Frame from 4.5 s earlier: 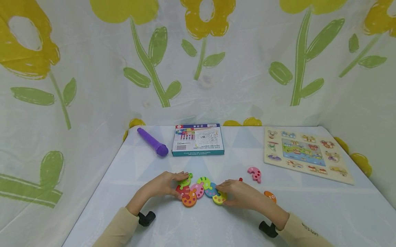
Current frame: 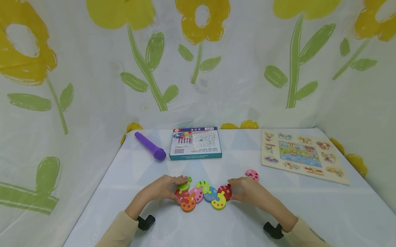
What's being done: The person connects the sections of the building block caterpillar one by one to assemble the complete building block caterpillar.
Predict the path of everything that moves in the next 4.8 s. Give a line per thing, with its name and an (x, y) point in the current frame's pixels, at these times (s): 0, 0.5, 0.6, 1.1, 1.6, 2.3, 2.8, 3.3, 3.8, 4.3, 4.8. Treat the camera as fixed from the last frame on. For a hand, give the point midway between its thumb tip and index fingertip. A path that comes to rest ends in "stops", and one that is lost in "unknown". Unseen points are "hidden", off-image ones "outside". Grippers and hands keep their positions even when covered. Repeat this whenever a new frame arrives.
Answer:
pink caterpillar block: (252, 176) (252, 176) (252, 176) (254, 177) (252, 176) (245, 178) (241, 181) (237, 182) (232, 183) stops
right hand: (228, 193) (239, 189) (241, 188) (251, 181) (251, 180) (245, 182) (240, 184) (236, 184) (231, 186) stops

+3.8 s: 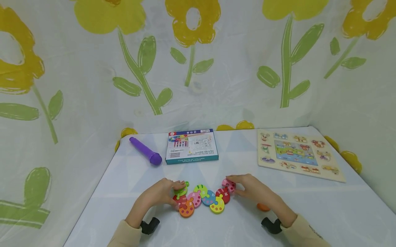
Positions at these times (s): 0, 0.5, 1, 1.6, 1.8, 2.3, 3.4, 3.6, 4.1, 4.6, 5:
orange caterpillar tail block: (264, 207) (264, 207) (264, 207) (264, 207) (264, 207) (264, 207) (264, 203) (264, 203) (259, 201) (251, 198) (247, 197)
right hand: (228, 189) (228, 189) (227, 190) (231, 190) (233, 190) (247, 196) (262, 204) (261, 204) (256, 201) (249, 198) (244, 197)

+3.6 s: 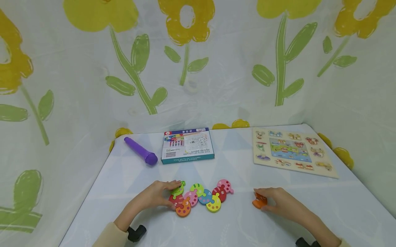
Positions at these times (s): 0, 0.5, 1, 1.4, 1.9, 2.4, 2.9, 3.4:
orange caterpillar tail block: (260, 200) (254, 199) (247, 196) (243, 195) (238, 194) (235, 193) (234, 192) hidden
right hand: (257, 202) (252, 199) (245, 196) (240, 196) (236, 195) (232, 193) (231, 193) unknown

